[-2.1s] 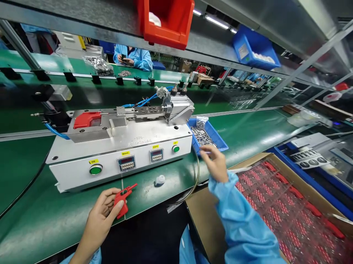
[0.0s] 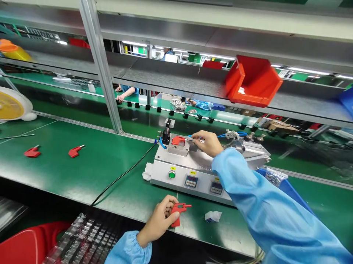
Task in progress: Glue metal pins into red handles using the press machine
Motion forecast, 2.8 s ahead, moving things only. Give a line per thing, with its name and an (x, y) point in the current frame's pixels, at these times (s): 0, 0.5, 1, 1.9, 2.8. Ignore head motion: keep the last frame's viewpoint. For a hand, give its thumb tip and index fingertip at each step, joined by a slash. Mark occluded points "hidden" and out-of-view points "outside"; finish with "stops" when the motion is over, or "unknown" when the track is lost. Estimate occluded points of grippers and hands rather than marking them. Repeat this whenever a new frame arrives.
red plastic handle: (178, 140) (178, 140) (177, 140) (212, 167) (212, 167)
red plastic handle: (177, 213) (176, 212) (176, 213) (183, 137) (180, 144)
left hand: (179, 211)/(177, 205) (178, 213)/(178, 207) (180, 211)/(178, 206) (178, 135)/(181, 135) (170, 173)/(173, 171)
right hand: (193, 138)/(189, 139) (190, 139)/(186, 140) (180, 138)/(179, 140) (244, 184)/(240, 175) (240, 193)/(237, 190)

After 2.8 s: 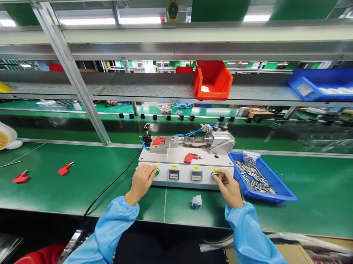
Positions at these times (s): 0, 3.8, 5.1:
red plastic handle: hidden (204, 223) (169, 203)
left hand: (154, 170)/(157, 168) (179, 235)/(180, 219) (171, 197)/(168, 205)
right hand: (214, 174)/(214, 173) (202, 223)/(194, 220) (197, 201)/(197, 203)

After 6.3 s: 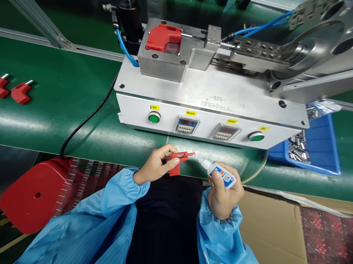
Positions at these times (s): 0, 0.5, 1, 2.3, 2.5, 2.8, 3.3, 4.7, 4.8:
red plastic handle: (162, 37) (162, 37) (162, 37) (162, 37) (162, 37) (162, 37) (162, 37) (208, 13) (221, 73)
red plastic handle: (176, 162) (177, 162) (176, 162) (178, 171) (179, 172) (180, 171) (183, 168) (183, 161) (176, 157)
small metal pin: hidden hidden hidden hidden hidden (304, 137) outside hidden hidden
left hand: (181, 158)/(175, 160) (181, 157)/(175, 160) (181, 158)/(175, 160) (183, 165)/(176, 164) (185, 166)/(177, 164) (187, 166)/(179, 164) (188, 164)/(181, 164) (184, 157)/(186, 155) (177, 150)/(181, 145)
right hand: (214, 169)/(212, 164) (215, 169)/(212, 163) (212, 170)/(210, 163) (258, 174)/(253, 163) (306, 148)/(296, 144) (296, 128)/(299, 135) outside (223, 2)/(217, 14) (235, 56)/(230, 66)

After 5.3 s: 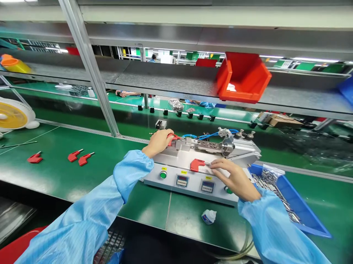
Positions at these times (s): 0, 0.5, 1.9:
red plastic handle: (173, 138) (174, 139) (168, 144)
left hand: (170, 135)/(173, 136) (171, 139)/(171, 141) (162, 175)/(161, 175)
right hand: (212, 167)/(209, 169) (231, 180)/(226, 180) (228, 190)/(227, 190)

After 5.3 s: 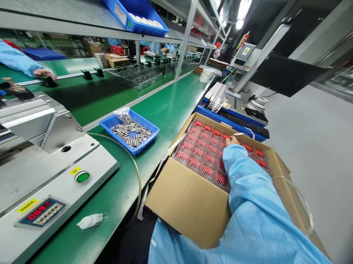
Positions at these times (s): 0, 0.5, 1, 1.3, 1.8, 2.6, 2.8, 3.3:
white glue bottle: (91, 221) (91, 221) (91, 221) (91, 221) (84, 208) (87, 218) stops
red plastic handle: (228, 139) (223, 136) (178, 176) outside outside outside stops

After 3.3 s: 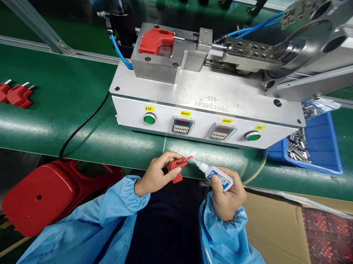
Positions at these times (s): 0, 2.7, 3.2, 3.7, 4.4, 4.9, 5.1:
white glue bottle: (217, 176) (219, 169) stops
red plastic handle: (176, 168) hidden (170, 169) (158, 150) (152, 154) (153, 157) (155, 156)
red plastic handle: hidden hidden hidden (285, 194) (250, 178) stops
small metal pin: hidden hidden hidden hidden (303, 138) (316, 143) outside
right hand: (211, 170)/(211, 169) outside unknown

